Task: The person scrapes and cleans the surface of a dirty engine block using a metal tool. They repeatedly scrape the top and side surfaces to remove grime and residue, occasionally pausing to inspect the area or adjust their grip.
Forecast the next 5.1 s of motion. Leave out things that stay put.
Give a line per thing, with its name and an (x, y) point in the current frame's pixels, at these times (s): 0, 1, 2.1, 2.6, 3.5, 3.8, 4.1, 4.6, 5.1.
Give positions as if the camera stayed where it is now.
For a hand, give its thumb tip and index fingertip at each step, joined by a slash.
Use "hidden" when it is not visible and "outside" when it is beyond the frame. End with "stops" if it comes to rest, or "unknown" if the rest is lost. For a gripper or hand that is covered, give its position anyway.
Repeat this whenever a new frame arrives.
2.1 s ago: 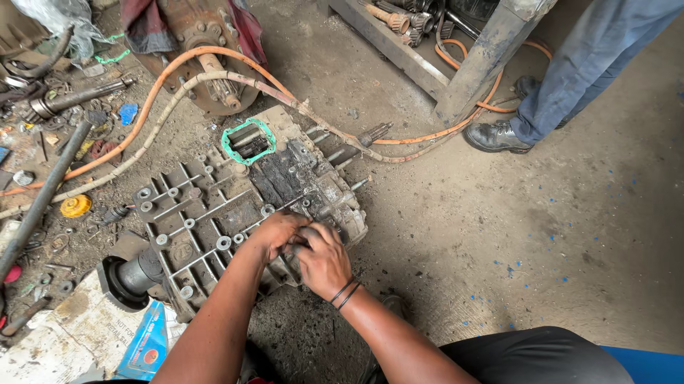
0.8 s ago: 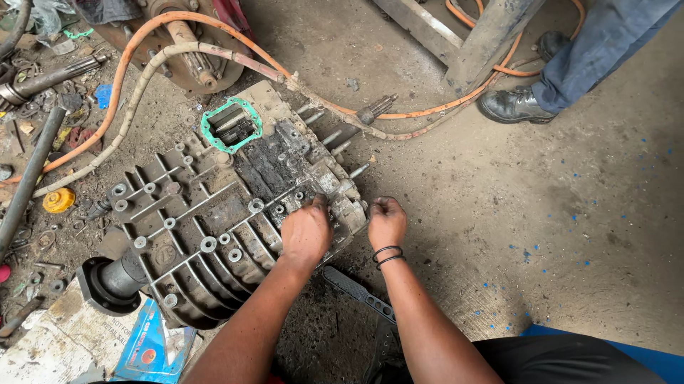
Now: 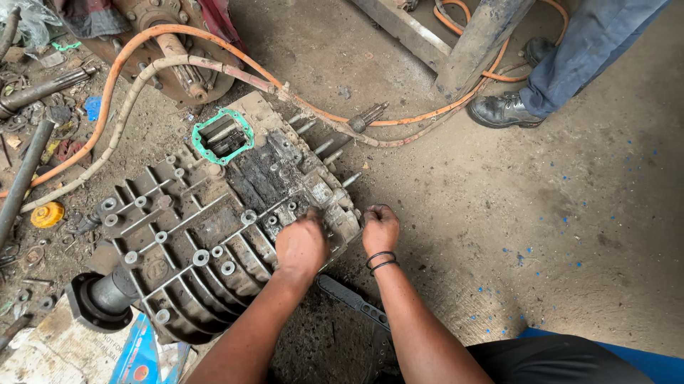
left hand: (322, 230)/(316, 219) (312, 214)/(311, 224) (320, 209)/(313, 212) (315, 215)/(315, 208) (318, 227)/(315, 212) (314, 230)/(311, 224) (317, 230)/(315, 222) (325, 219)/(321, 221) (331, 215)/(322, 220)
right hand: (370, 212)/(371, 210) (366, 213)/(366, 209) (341, 229)/(351, 215) (331, 224)/(339, 212) (326, 246)/(331, 215) (326, 253)/(329, 211) (328, 250)/(332, 211) (326, 248)/(333, 211) (320, 239)/(333, 206)

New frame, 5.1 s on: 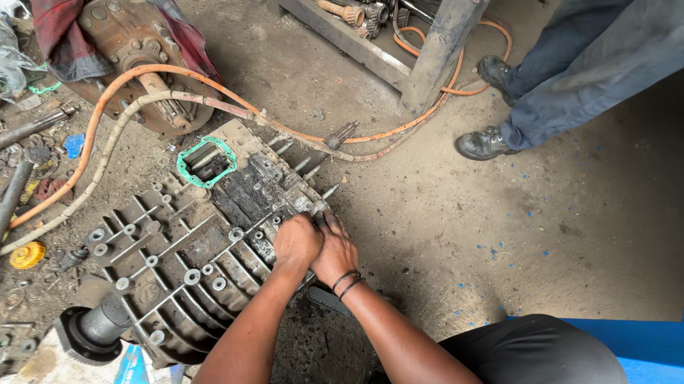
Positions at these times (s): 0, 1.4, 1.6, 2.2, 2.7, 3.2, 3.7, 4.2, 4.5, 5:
small flat metal scraper: hidden hidden hidden (320, 233) (318, 226) (317, 219) (316, 212) (332, 214) (325, 218) (330, 207)
left hand: (317, 222)/(309, 227) (315, 221)/(311, 223) (314, 231)/(308, 225) (311, 238)/(314, 230) (307, 244)/(310, 234) (306, 243)/(311, 233) (317, 223)/(318, 230) (302, 229)/(296, 215) (306, 244)/(286, 209) (307, 248)/(285, 211)
right hand: (308, 246)/(319, 214) (306, 255)/(323, 219) (320, 252)/(333, 211) (330, 238)/(351, 201) (342, 231)/(352, 204) (339, 229)/(339, 209) (330, 228)/(333, 211) (336, 226)/(336, 204) (335, 224)/(327, 214) (341, 212)/(333, 205)

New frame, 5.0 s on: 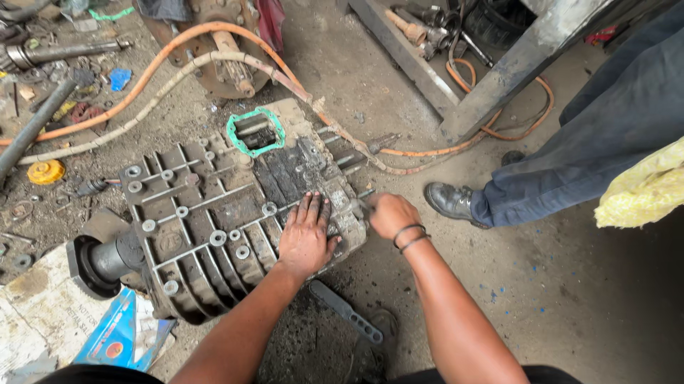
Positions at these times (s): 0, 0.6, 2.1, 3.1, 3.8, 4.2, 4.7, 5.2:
small flat metal scraper: (364, 206) (360, 198) (365, 207) (350, 206) (356, 202) (347, 203) (354, 196) (361, 189)
left hand: (338, 239)/(324, 199) (340, 241)/(326, 199) (331, 225)/(317, 189) (304, 212)/(286, 190) stops
right hand: (375, 214)/(367, 205) (369, 206)/(364, 201) (378, 215)/(375, 212) (356, 216)/(354, 204) (365, 202)/(358, 197) (358, 205)/(348, 203) (351, 201)/(344, 199) (368, 186)/(363, 183)

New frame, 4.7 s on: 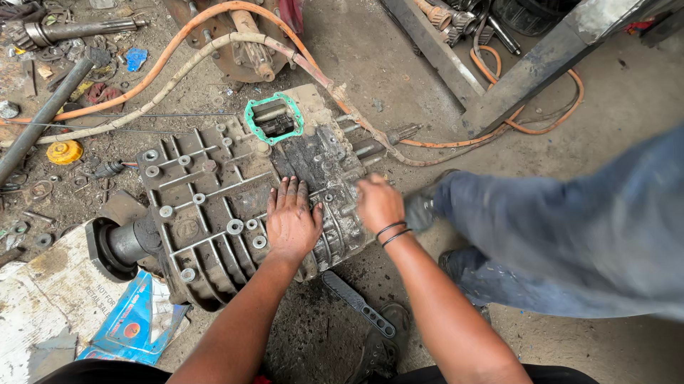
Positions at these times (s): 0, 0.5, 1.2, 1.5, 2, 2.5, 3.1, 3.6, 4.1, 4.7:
small flat metal scraper: (369, 186) (376, 179) (364, 175) (350, 177) (360, 173) (360, 168) (378, 161) (375, 177) (373, 184) (383, 170)
right hand: (365, 192)/(358, 189) (384, 177)/(378, 174) (370, 172)/(375, 174) (360, 175)/(364, 178) (369, 170)/(373, 172) (367, 164)/(369, 164) (388, 163)/(393, 166) (385, 178)/(390, 181) (384, 183)/(384, 187) (392, 172)/(394, 175)

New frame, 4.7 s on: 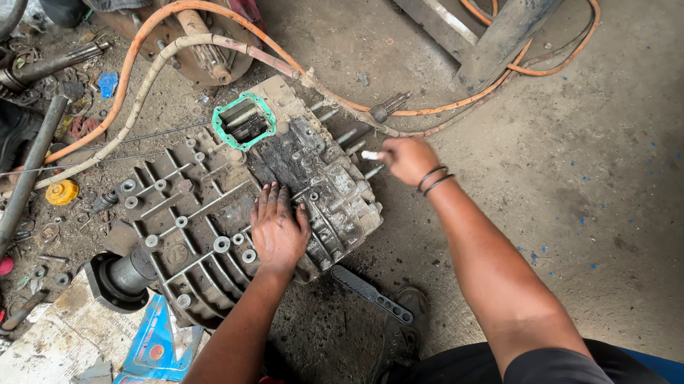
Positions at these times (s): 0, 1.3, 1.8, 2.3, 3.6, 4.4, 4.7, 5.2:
small flat metal scraper: (372, 156) (361, 172) (355, 167) (360, 176) (365, 170) hidden hidden hidden
right hand: (382, 156)/(385, 159) (385, 167)/(375, 172) (376, 167)/(368, 167) (380, 172)/(370, 176) (375, 169)/(375, 169) (342, 190)/(334, 186) (360, 185)/(347, 179) (353, 182)/(342, 180)

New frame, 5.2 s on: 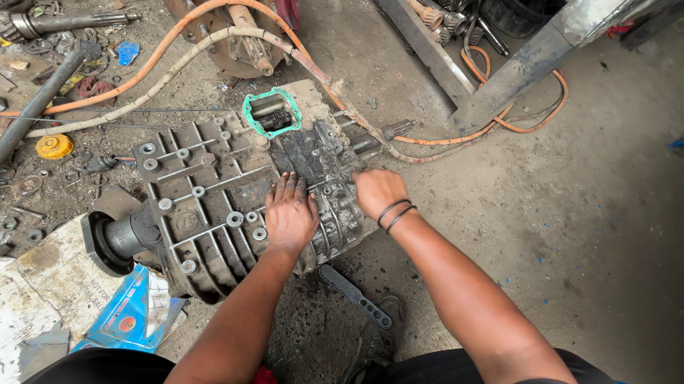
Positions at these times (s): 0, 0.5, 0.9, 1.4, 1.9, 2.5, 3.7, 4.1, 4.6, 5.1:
small flat metal scraper: hidden (345, 198) (348, 162) hidden hidden hidden (314, 190) (309, 177) (314, 171) (321, 176)
left hand: (311, 195)/(300, 177) (310, 194)/(299, 177) (308, 194)/(294, 171) (304, 194)/(289, 169) (306, 194)/(285, 166) (302, 194)/(282, 166) (285, 189)/(263, 166) stops
right hand: (365, 183)/(354, 181) (366, 199)/(352, 191) (357, 179)/(354, 170) (349, 183)/(340, 179) (323, 171)/(322, 173) (329, 194)/(330, 193) (319, 189)/(319, 188) (310, 175)/(311, 175) (312, 168)/(315, 171) (338, 177)/(343, 186)

